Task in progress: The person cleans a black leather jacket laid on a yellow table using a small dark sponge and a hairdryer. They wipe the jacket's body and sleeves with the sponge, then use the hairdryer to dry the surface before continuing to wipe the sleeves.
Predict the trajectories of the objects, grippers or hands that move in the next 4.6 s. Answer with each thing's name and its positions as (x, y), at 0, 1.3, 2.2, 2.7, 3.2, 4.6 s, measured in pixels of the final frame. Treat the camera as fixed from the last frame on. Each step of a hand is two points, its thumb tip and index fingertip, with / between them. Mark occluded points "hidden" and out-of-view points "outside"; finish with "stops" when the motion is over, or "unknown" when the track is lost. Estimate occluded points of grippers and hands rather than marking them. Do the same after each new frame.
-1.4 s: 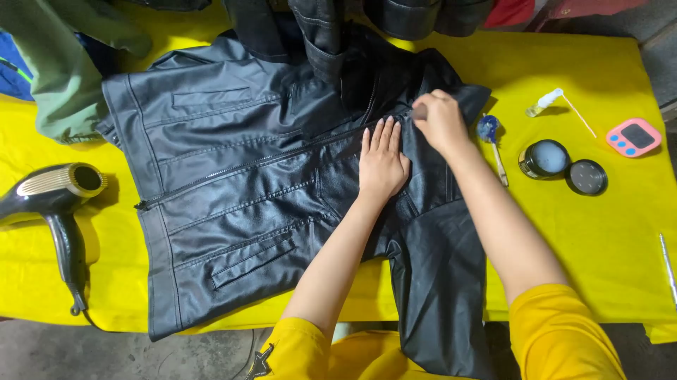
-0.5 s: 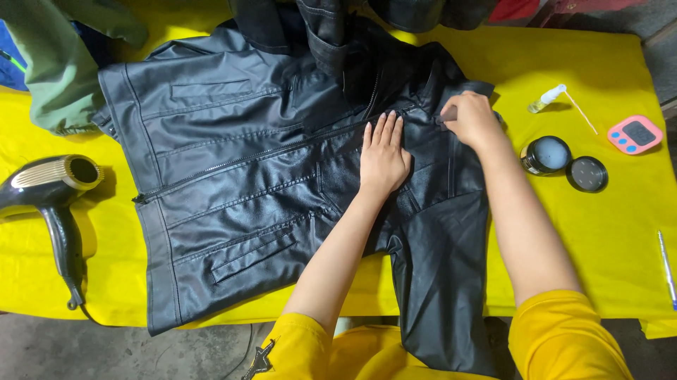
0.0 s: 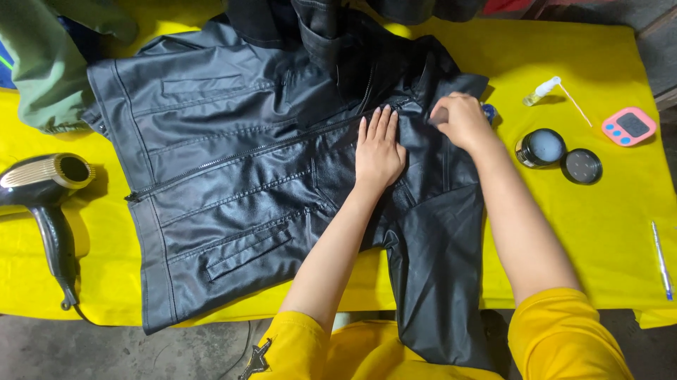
small dark sponge: (439, 115) (400, 214) (379, 117) (421, 201) (384, 121) (474, 260)
left hand: (399, 145)/(396, 112) (400, 135)/(400, 116) (380, 214)/(358, 174) (378, 213)/(357, 173) (380, 215)/(358, 174) (138, 205)/(125, 211)
right hand: (440, 125)/(435, 114) (398, 226)/(391, 210) (372, 123)/(374, 115) (416, 211)/(414, 201) (376, 123)/(380, 116) (469, 262)/(470, 247)

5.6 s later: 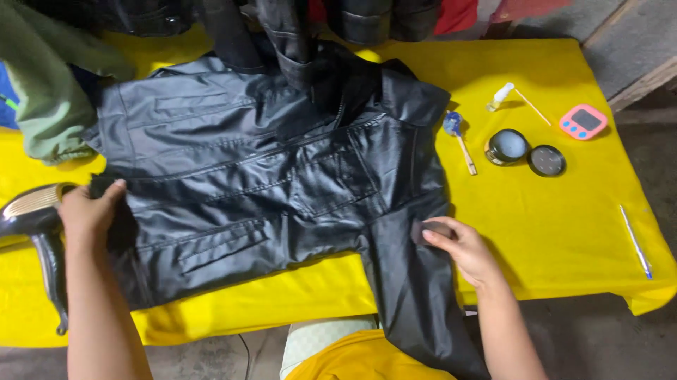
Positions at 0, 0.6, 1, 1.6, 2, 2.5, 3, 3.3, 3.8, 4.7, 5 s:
small dark sponge: (429, 231) (474, 227) (500, 178) (506, 140) (506, 140) (459, 144) (446, 177) (474, 173) (433, 153) (442, 181) (439, 184)
left hand: (123, 182)/(107, 200) (382, 209)/(380, 179) (452, 252)/(451, 211) (450, 251)/(455, 215) (452, 248)/(455, 216) (416, 175)/(412, 141) (416, 180)/(415, 143) (456, 223)/(440, 188) (446, 223)/(445, 206) (449, 229)/(448, 216) (451, 230)/(449, 217)
right hand: (426, 235)/(425, 223) (465, 232)/(473, 222) (486, 185)/(508, 171) (508, 144)/(505, 139) (506, 145)/(502, 138) (452, 147)/(456, 136) (452, 167)/(441, 170) (474, 171)/(477, 165) (431, 163)/(427, 145) (438, 191)/(437, 176) (439, 194)/(434, 179)

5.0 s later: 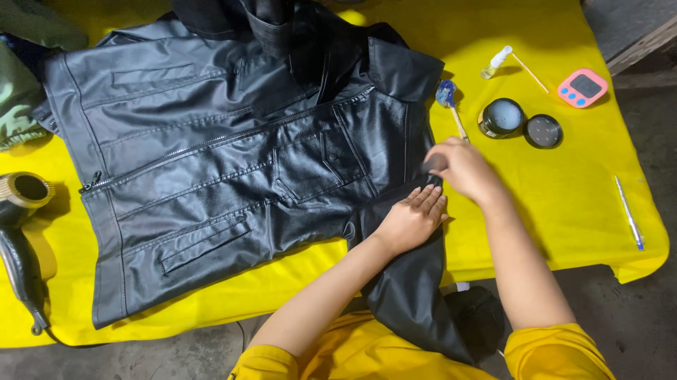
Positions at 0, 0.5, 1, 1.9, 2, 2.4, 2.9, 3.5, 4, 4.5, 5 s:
small dark sponge: (435, 164) (417, 178) (435, 164) (470, 164) (455, 159) (424, 158) (432, 146) (430, 149) (510, 162) (525, 111) (525, 100)
left hand: (447, 212)/(445, 198) (443, 212)/(440, 201) (447, 211)/(442, 201) (452, 208)/(445, 184) (447, 213)/(441, 187) (444, 215)/(442, 191) (444, 214)/(442, 193) (444, 213)/(443, 193) (427, 174)/(429, 156) (407, 155)/(403, 121) (408, 159)/(402, 121)
right hand: (434, 174)/(429, 158) (420, 188)/(411, 173) (425, 171)/(439, 161) (456, 178)/(473, 150) (444, 173)/(453, 148) (416, 171)/(413, 156) (427, 156)/(428, 141) (425, 158)/(427, 140) (496, 176)/(517, 149) (521, 114)/(526, 102) (520, 106)/(526, 92)

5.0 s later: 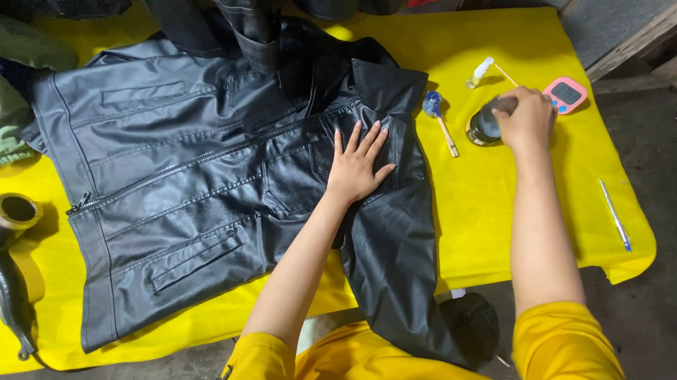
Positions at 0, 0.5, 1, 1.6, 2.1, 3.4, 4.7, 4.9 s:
small dark sponge: (504, 107) (407, 131) (413, 126) (411, 137) (406, 131) (406, 117) (403, 118) (417, 114)
right hand: (499, 112)/(504, 99) (401, 141)/(399, 128) (410, 130)/(410, 119) (407, 143)/(405, 132) (398, 136)/(400, 124) (399, 123)/(402, 109) (398, 122)/(397, 110) (414, 118)/(413, 107)

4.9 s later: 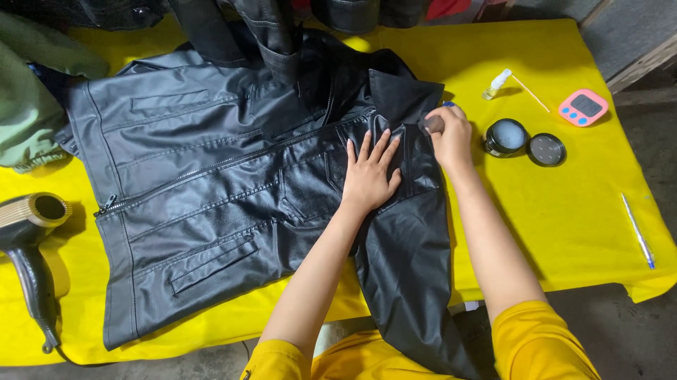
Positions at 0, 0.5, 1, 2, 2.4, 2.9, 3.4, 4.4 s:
small dark sponge: (433, 125) (428, 131) (421, 128) (429, 124) (434, 127) (442, 171) (425, 180) (428, 177)
right hand: (429, 128)/(429, 118) (423, 137)/(426, 125) (414, 133)/(416, 122) (423, 127)/(428, 116) (424, 130)/(431, 120) (436, 181)/(438, 173) (416, 188)/(417, 178) (418, 190)/(414, 177)

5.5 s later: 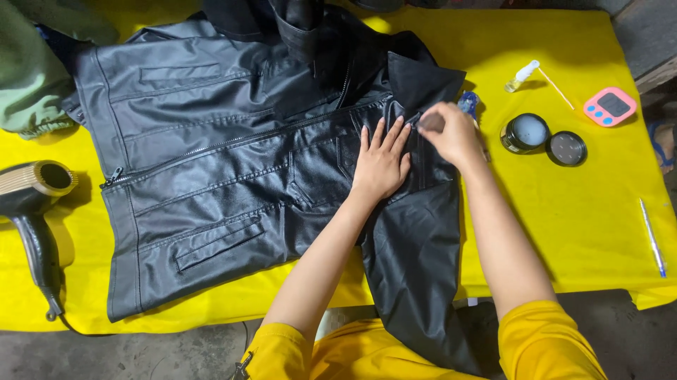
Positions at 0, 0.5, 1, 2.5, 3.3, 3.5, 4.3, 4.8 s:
small dark sponge: (431, 123) (448, 155) (434, 179) (431, 177) (516, 217) (513, 220) (476, 213) (503, 175)
left hand: (408, 156)/(409, 124) (406, 154)/(409, 122) (405, 155)/(411, 124) (405, 155)/(410, 124) (296, 194)/(291, 162) (251, 209)/(235, 178) (335, 242)/(345, 215) (297, 243)/(292, 208)
right hand: (420, 133)/(424, 119) (444, 166)/(440, 153) (432, 190)/(426, 175) (428, 193)/(421, 180) (505, 223)/(519, 204) (503, 224)/(517, 209) (473, 205)/(474, 194) (524, 167)/(505, 168)

